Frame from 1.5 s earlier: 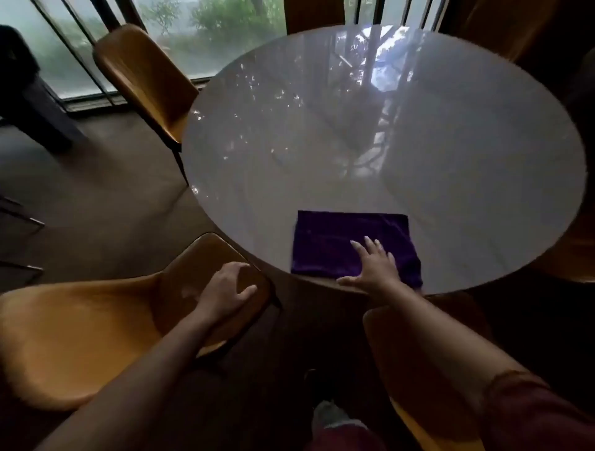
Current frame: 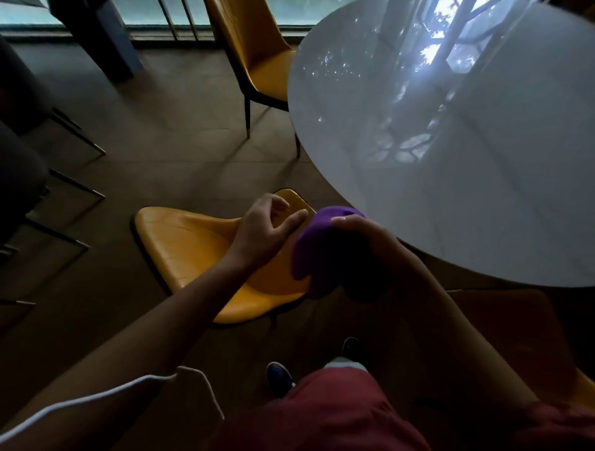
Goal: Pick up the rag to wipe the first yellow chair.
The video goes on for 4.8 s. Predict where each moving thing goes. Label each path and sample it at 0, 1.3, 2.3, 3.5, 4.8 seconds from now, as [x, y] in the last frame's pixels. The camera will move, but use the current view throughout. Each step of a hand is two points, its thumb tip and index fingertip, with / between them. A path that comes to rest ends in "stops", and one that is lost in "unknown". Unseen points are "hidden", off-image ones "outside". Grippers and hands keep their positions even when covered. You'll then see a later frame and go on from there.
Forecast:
purple rag: [335, 253] [287, 197] [297, 227] [287, 263] [273, 261]
left hand: [306, 215]/[292, 210] [257, 168]/[256, 173] [218, 239]/[219, 218] [228, 236]/[228, 224] [227, 230]/[225, 224]
right hand: [329, 222]/[319, 222] [314, 178]/[286, 193] [291, 221]/[302, 222] [276, 286]/[265, 271] [262, 279]/[252, 266]

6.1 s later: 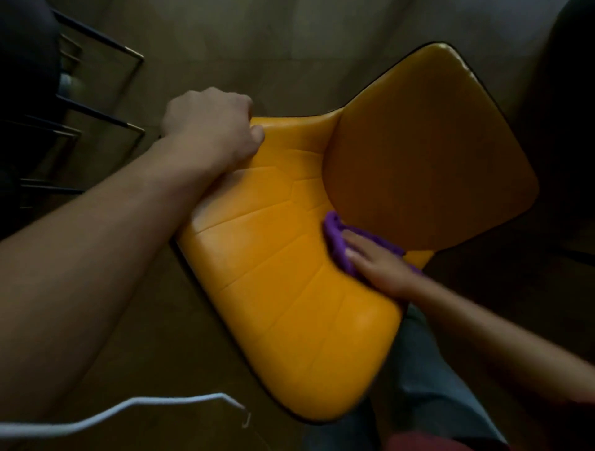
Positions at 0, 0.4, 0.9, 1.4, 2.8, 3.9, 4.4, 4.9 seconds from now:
purple rag: [351, 245] [302, 313] [295, 130] [340, 204] [417, 322] [334, 365] outside outside
yellow chair: [330, 223] [330, 223] [330, 223] [330, 223] [341, 224] [396, 191] [534, 94] [551, 78]
left hand: [264, 128]/[244, 113] [283, 106]/[247, 133] [249, 57]/[230, 84] [262, 109]/[243, 118] [233, 234]/[247, 196] [257, 261]/[279, 210] outside outside
right hand: [345, 251]/[338, 230] [316, 349]/[290, 311] [289, 126]/[292, 129] [345, 235]/[335, 215] [438, 276]/[435, 314] [305, 342]/[351, 352] outside outside

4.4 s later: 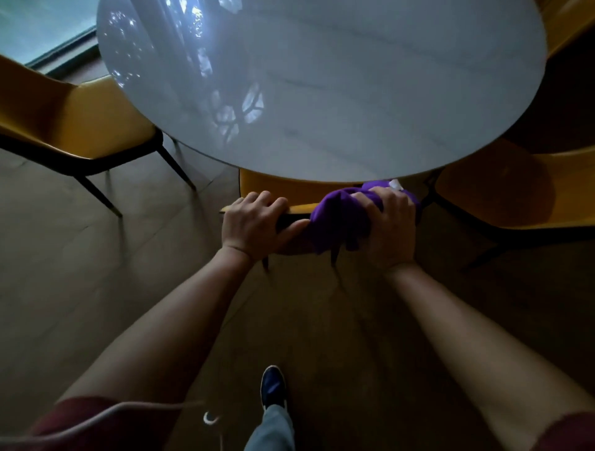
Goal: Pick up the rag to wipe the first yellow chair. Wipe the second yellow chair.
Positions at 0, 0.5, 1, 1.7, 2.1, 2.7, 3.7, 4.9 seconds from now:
purple rag: [351, 214] [335, 179] [334, 136] outside [44, 54] [35, 57] [117, 80] [131, 77]
yellow chair: [302, 206] [299, 195] [298, 202] [298, 202] [298, 202] hidden hidden hidden
yellow chair: [70, 121] [70, 121] [70, 121] [70, 121] [49, 113] [53, 134] [43, 137] [43, 137]
left hand: [302, 219]/[277, 208] [291, 166]/[267, 161] [238, 126]/[234, 124] outside outside outside [27, 71]/[39, 72] [25, 73]/[36, 73]
right hand: [351, 220]/[361, 190] [334, 178]/[346, 159] [346, 126]/[334, 106] outside [65, 76]/[71, 68] [47, 40]/[43, 44] [103, 78]/[121, 77] [123, 80]/[135, 74]

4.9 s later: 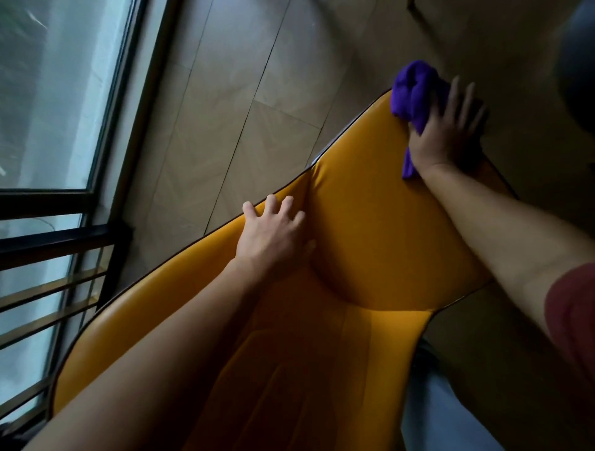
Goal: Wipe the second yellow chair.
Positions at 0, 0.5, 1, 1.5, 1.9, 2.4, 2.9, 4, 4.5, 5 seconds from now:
purple rag: [426, 112] [388, 284] [496, 209] [359, 253] [407, 122] [287, 205] [286, 230] outside [389, 395] [367, 303]
left hand: [314, 239]/[302, 211] [302, 234]/[299, 207] [311, 239]/[297, 211] [314, 235]/[298, 214] [313, 228]/[298, 210] [234, 245]/[195, 242] [197, 222]/[208, 238] [218, 281]/[200, 251] [220, 274]/[195, 251] [239, 265]/[205, 232]
right hand: [412, 127]/[426, 98] [406, 311]/[373, 297] [472, 220]/[512, 201] [364, 279]/[335, 249] [391, 130]/[405, 105] [276, 228]/[288, 233] [279, 256]/[296, 237] outside [422, 446]/[406, 406] [351, 310]/[365, 296]

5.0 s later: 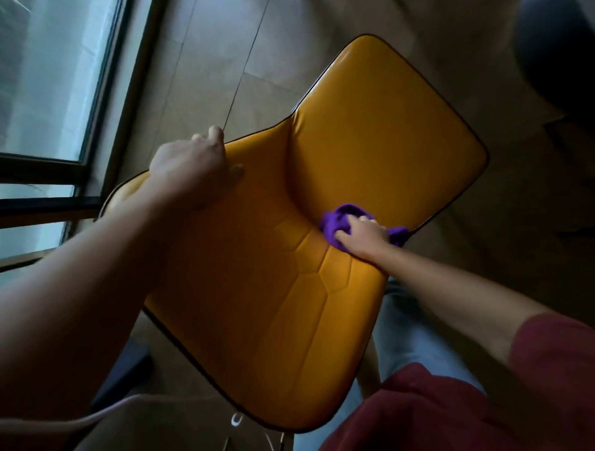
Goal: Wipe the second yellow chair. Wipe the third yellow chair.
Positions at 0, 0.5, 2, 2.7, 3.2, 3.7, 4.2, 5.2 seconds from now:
purple rag: [351, 226] [279, 286] [271, 338] outside outside hidden hidden outside
yellow chair: [307, 228] [307, 228] [328, 190] [501, 65] [517, 53] [445, 114] [445, 114] hidden
left hand: [242, 163]/[212, 136] [245, 184]/[236, 156] [190, 276]/[205, 257] outside outside unknown
right hand: [337, 231]/[350, 222] [283, 320]/[277, 278] [242, 359]/[288, 350] outside outside unknown

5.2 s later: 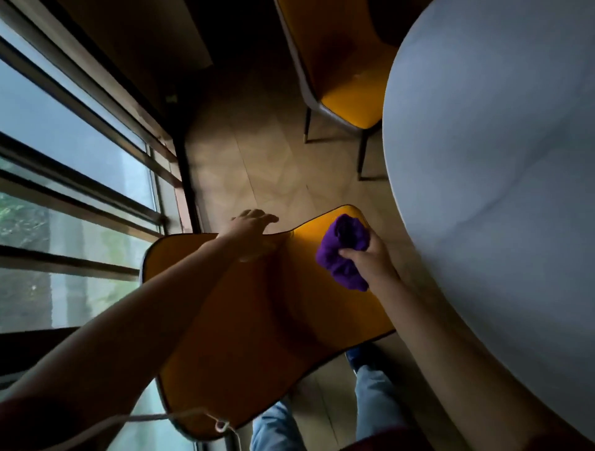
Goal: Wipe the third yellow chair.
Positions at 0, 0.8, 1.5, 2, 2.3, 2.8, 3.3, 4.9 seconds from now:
purple rag: [342, 251] [283, 254] [342, 268] [392, 270] [295, 247] [349, 222] [338, 319] [190, 322]
left hand: [275, 244]/[278, 215] [270, 238]/[266, 234] [271, 246]/[265, 238] [273, 253]/[266, 245] [270, 255]/[269, 240] [273, 266]/[270, 245] [259, 258]/[261, 251] [198, 267]/[192, 261]
right hand: [336, 251]/[347, 234] [286, 256]/[293, 244] [339, 279]/[352, 266] [384, 282]/[401, 272] [291, 258]/[293, 245] [344, 235]/[351, 219] [352, 321]/[341, 308] [191, 339]/[203, 316]

